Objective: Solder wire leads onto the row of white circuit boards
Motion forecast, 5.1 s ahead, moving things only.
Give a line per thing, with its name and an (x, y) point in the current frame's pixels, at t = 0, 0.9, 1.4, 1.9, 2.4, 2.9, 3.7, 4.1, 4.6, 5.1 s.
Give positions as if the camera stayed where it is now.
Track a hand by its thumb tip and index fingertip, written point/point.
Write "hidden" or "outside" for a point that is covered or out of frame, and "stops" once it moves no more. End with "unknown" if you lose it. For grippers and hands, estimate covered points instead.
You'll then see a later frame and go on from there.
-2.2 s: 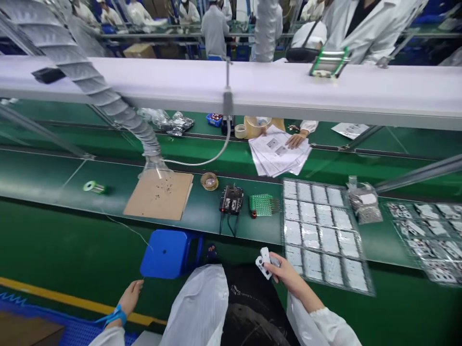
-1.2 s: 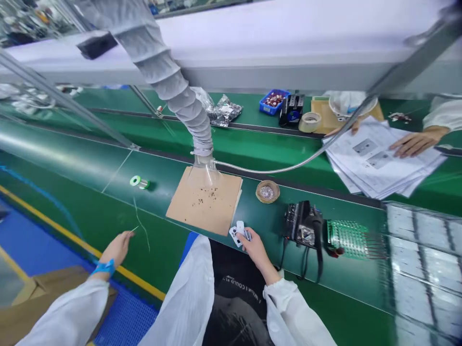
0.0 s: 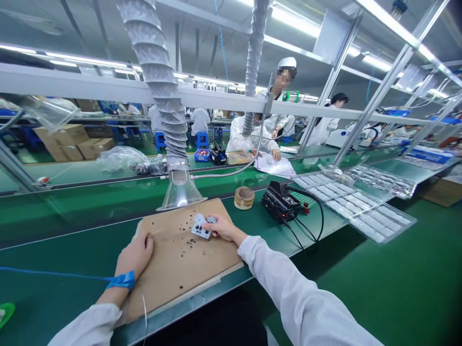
stack of white circuit boards: (203, 226) (194, 228) (196, 227) (199, 226) (205, 223) (201, 232) (212, 211) (205, 220) (205, 218) (202, 222)
white circuit board: hidden hidden hidden (186, 244) (186, 244) (186, 244) (186, 244) (186, 244) (200, 240) (195, 241)
right hand: (200, 227)/(203, 224) (190, 243)/(189, 231) unknown

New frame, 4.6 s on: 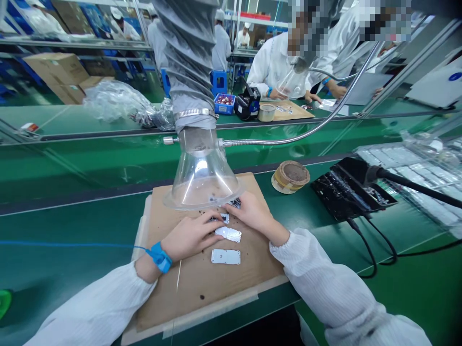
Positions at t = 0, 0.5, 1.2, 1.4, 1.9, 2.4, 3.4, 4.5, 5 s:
stack of white circuit boards: (234, 203) (229, 206) (235, 200) (236, 198) (236, 199) (239, 205) (224, 229) (248, 187) (247, 190)
white circuit board: (226, 257) (226, 257) (226, 257) (226, 257) (216, 252) (216, 240) hidden (221, 262) (221, 262)
white circuit board: (228, 234) (221, 237) (222, 238) (221, 237) (224, 247) stops
left hand: (223, 237)/(225, 226) (216, 230)/(216, 234) (219, 241)/(222, 235) (223, 266)/(227, 249) (217, 257)/(220, 243) (219, 240)/(218, 230) (213, 231)/(211, 230) (198, 203)/(194, 207) (206, 202)/(203, 209)
right hand: (222, 203)/(222, 196) (221, 210)/(219, 201) (225, 202)/(222, 197) (224, 199)/(224, 195) (224, 199)/(223, 195) (229, 187)/(226, 200) (210, 209)/(205, 219) (234, 187)/(238, 185) (234, 189)/(234, 183)

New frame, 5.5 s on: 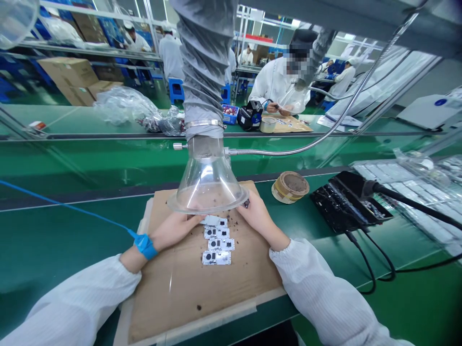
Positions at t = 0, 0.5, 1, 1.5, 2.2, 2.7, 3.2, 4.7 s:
stack of white circuit boards: (244, 203) (232, 212) (229, 213) (233, 214) (235, 213) (240, 209) (240, 205) (229, 204)
white circuit board: hidden hidden hidden hidden hidden (214, 208) (215, 220) (214, 222)
left hand: (209, 210)/(207, 217) (201, 203)/(199, 210) (201, 199)/(197, 206) (203, 201)/(199, 207) (203, 206)/(207, 208) (203, 213)/(212, 208) (206, 219)/(211, 220) (205, 213)/(215, 209)
right hand: (235, 200)/(232, 191) (222, 210)/(217, 207) (219, 213)/(212, 211) (219, 211)/(216, 204) (225, 210)/(220, 204) (228, 206)/(223, 200) (226, 204)/(224, 189) (223, 208)/(219, 195)

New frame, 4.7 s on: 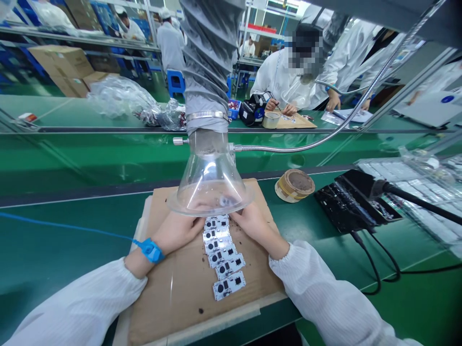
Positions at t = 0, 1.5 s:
left hand: (207, 214)/(217, 210) (204, 207)/(209, 205)
right hand: (225, 208)/(221, 195) (224, 201)/(211, 195)

